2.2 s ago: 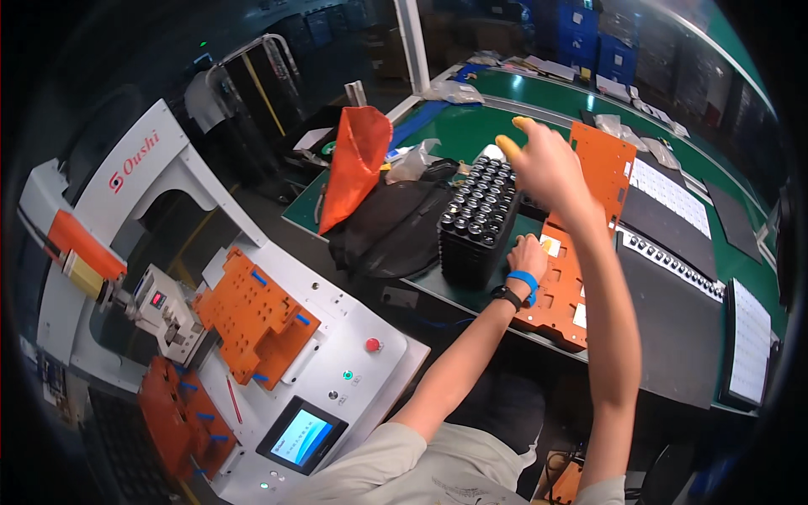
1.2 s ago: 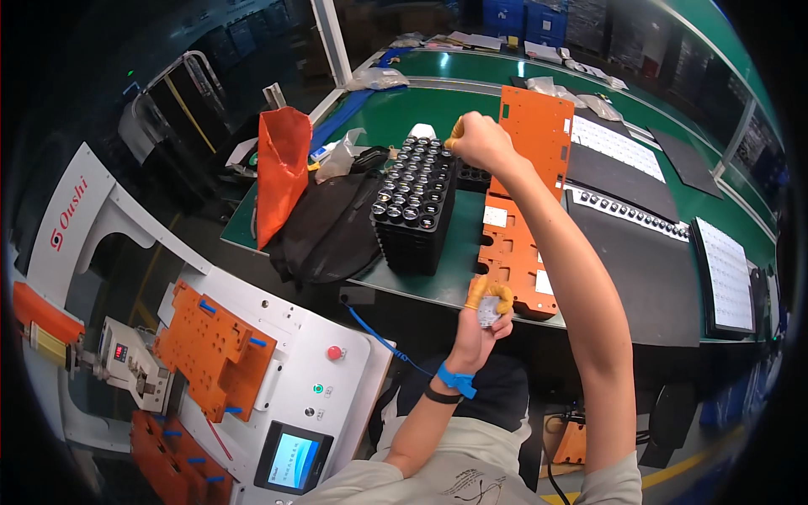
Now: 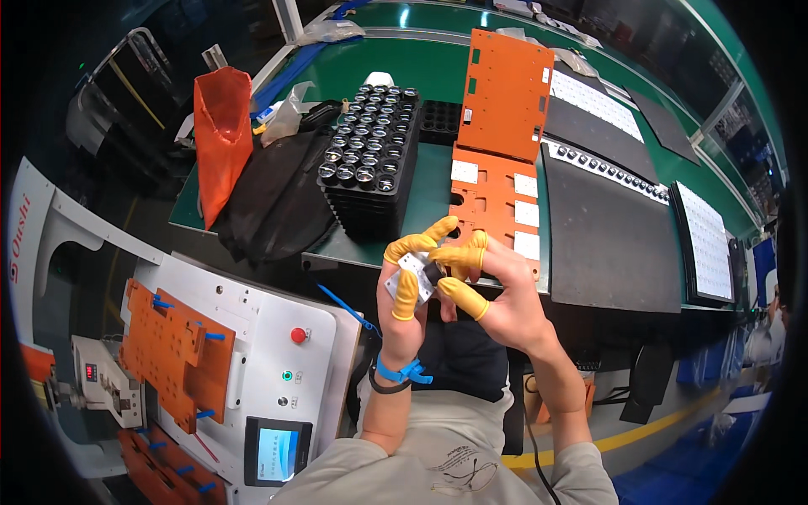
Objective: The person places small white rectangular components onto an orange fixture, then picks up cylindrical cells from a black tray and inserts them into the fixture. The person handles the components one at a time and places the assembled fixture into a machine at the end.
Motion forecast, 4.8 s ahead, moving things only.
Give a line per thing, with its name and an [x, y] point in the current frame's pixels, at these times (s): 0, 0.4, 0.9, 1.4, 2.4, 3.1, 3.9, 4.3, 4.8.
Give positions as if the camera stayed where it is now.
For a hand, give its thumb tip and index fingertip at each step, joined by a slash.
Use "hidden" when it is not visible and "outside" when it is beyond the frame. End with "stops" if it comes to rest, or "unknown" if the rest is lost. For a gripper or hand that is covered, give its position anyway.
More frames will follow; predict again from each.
small white square plate: [417, 273] [428, 268] [435, 275] [434, 277] [460, 276] [479, 259] [451, 201] [456, 204] [459, 204]
small white square plate: [395, 287] [404, 284] [410, 299] [412, 292] hidden hidden hidden hidden hidden
black cylindrical cell: [434, 271] [445, 265] [451, 279] [450, 278] [458, 268] hidden hidden hidden hidden
left hand: [394, 268]/[426, 236] [414, 275]/[435, 229] [463, 305]/[439, 271] [464, 294]/[442, 267] [435, 263]/[465, 244] [477, 269]/[468, 251] [437, 202]/[428, 203] [444, 202]/[432, 204] [448, 206]/[435, 210]
right hand: [447, 284]/[440, 257] [454, 281]/[447, 251] [461, 296]/[457, 265] [469, 296]/[462, 266] [467, 282]/[476, 259] [483, 275]/[491, 255] [491, 287]/[498, 266] [480, 288]/[485, 267] [459, 287]/[461, 267]

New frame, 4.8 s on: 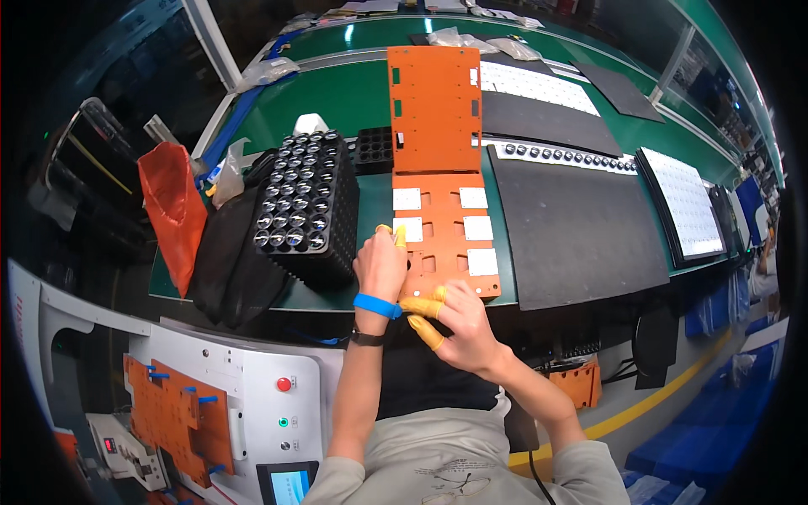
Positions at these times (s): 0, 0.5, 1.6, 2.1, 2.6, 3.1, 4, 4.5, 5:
small white square plate: hidden [387, 328] [322, 336] [368, 333] [390, 337] [376, 322] [378, 316] [447, 294] [395, 278]
black cylindrical cell: hidden [339, 136] [344, 338] [380, 329] [401, 329] [387, 314] [388, 313] [445, 302] hidden
left hand: [398, 235]/[388, 240] [409, 326]/[399, 276] [331, 363]/[303, 296] [401, 354]/[355, 309] [417, 352]/[379, 311] [404, 329]/[363, 296] [411, 322]/[366, 286] [419, 309]/[417, 275] [388, 274]/[382, 276]
right hand: [415, 321]/[410, 303] [339, 141]/[345, 121] [363, 356]/[342, 321] [398, 343]/[384, 317] [414, 345]/[403, 317] [405, 326]/[391, 305] [391, 324]/[390, 291] [429, 303]/[438, 272] [448, 304]/[448, 277]

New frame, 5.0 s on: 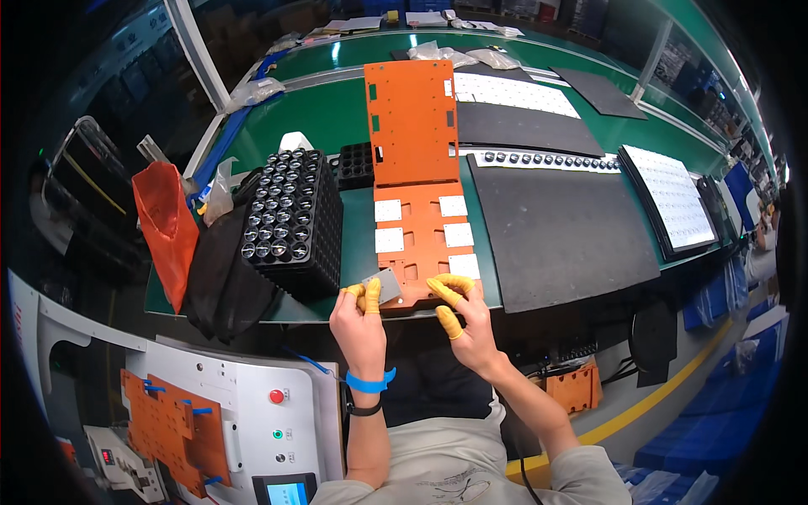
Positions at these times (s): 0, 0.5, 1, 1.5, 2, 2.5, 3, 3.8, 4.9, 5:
orange hinged fixture: [419, 184] [419, 184] [419, 184] [428, 233] [428, 238] [428, 239] [443, 232] [233, 343] [165, 421] [165, 422]
small white square plate: [381, 287] [392, 274] [394, 271] hidden hidden hidden hidden hidden hidden hidden
left hand: [374, 283]/[369, 285] [382, 269]/[374, 278] [384, 268]/[374, 276] [382, 276]/[372, 289] [368, 272]/[381, 301] [395, 280]/[385, 294] [429, 292]/[409, 294] [305, 494]/[263, 480] [198, 470]/[198, 479] [199, 469]/[198, 479]
right hand: [433, 310]/[432, 284] [446, 292]/[434, 274] [430, 113]/[453, 107] [479, 258]/[472, 242] [473, 292]/[473, 257] [474, 242]/[484, 227] [481, 230]/[474, 228] [309, 392]/[293, 310] [147, 396]/[151, 375] [152, 392]/[149, 359]

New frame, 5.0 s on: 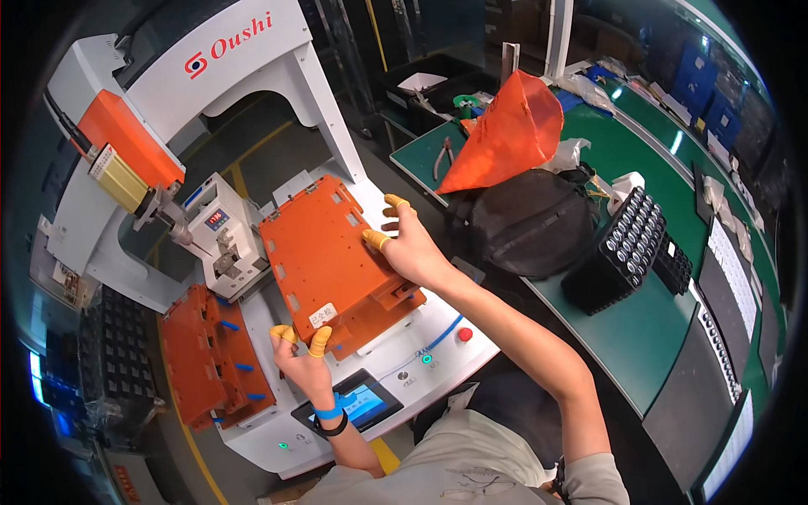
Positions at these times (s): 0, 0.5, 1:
left hand: [331, 326]/[306, 326] [331, 324]/[295, 317] [322, 319]/[290, 311]
right hand: [369, 231]/[387, 203] [412, 376]/[402, 355] [446, 389]/[428, 369]

